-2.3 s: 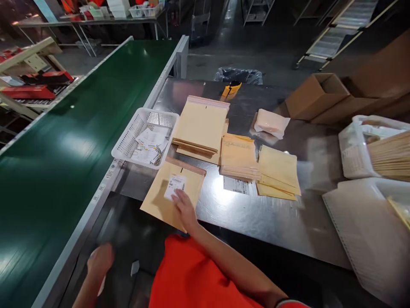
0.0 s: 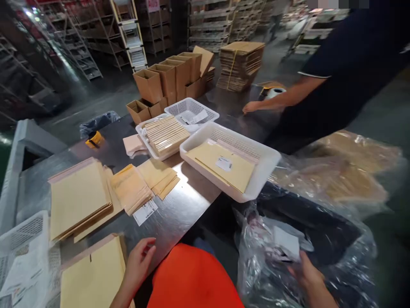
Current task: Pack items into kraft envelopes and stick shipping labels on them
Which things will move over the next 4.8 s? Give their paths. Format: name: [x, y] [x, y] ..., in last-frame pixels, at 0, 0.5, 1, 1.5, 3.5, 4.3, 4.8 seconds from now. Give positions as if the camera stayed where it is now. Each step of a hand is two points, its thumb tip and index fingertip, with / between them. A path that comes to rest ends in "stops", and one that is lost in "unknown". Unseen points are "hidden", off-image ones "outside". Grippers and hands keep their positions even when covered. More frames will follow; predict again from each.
white shipping label: [145, 212] [145, 211] [162, 242] [135, 247] [149, 193] [93, 300] outside
left hand: [156, 243]/[157, 239] [144, 277]/[147, 272] [132, 299]/[136, 293] [116, 257]/[123, 261] outside outside outside

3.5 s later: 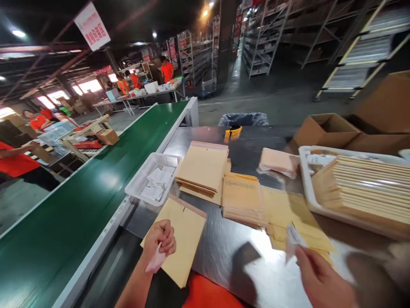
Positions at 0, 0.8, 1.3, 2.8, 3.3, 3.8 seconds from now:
large kraft envelope: [179, 240] [179, 240] [179, 240] [173, 229] hidden hidden
white shipping label: [293, 241] [190, 242] [167, 233] [173, 231] [274, 279] hidden
label backing paper: [156, 259] [158, 271] [131, 282] [146, 282] [210, 305] outside
left hand: [170, 238]/[165, 239] [176, 238]/[185, 243] [147, 255]/[144, 251] [157, 245]/[157, 257] unknown
right hand: [296, 248]/[292, 249] [198, 239]/[204, 248] [175, 233]/[176, 239] [160, 257]/[159, 247] unknown

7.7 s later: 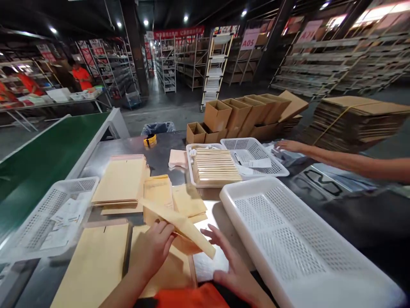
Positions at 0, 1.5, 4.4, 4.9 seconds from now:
large kraft envelope: [168, 272] hidden [160, 256] [162, 257]
small yellow padded mailer: [188, 200] hidden [188, 201] [196, 215]
pink adhesive cover strip: hidden hidden [189, 252] [188, 242]
right hand: [209, 262]/[208, 225] [359, 262]/[354, 275] [203, 210]/[206, 214] unknown

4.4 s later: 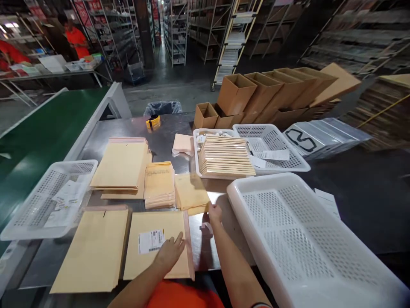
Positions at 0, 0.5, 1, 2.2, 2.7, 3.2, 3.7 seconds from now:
large kraft envelope: [159, 245] [160, 247] [162, 249] [192, 253] [195, 256] [176, 248] [167, 262]
white shipping label: [151, 241] [150, 243] [149, 246] [198, 280] [191, 275] [182, 269] hidden
small yellow padded mailer: [191, 192] [199, 209] [213, 239] hidden hidden hidden hidden
pink adhesive cover strip: [188, 244] [188, 235] [187, 226] [195, 218] [250, 253] outside hidden

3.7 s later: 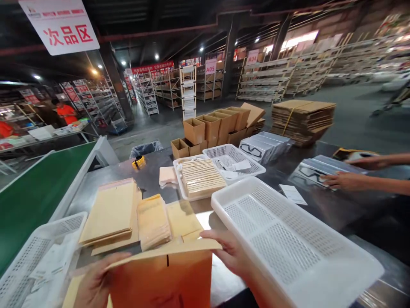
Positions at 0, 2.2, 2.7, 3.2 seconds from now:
large kraft envelope: [165, 292] [165, 292] [169, 290] [173, 287]
small yellow padded mailer: [183, 217] [181, 219] [193, 229] [209, 242]
left hand: [118, 269]/[126, 256] outside unknown
right hand: [208, 243]/[199, 236] [183, 218]/[193, 223] unknown

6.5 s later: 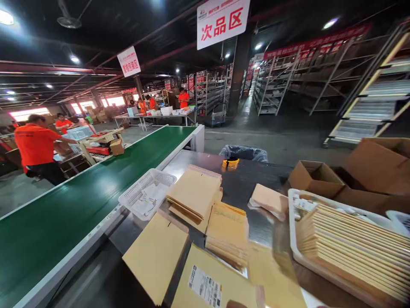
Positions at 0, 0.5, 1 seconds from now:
large kraft envelope: hidden [236, 296] outside

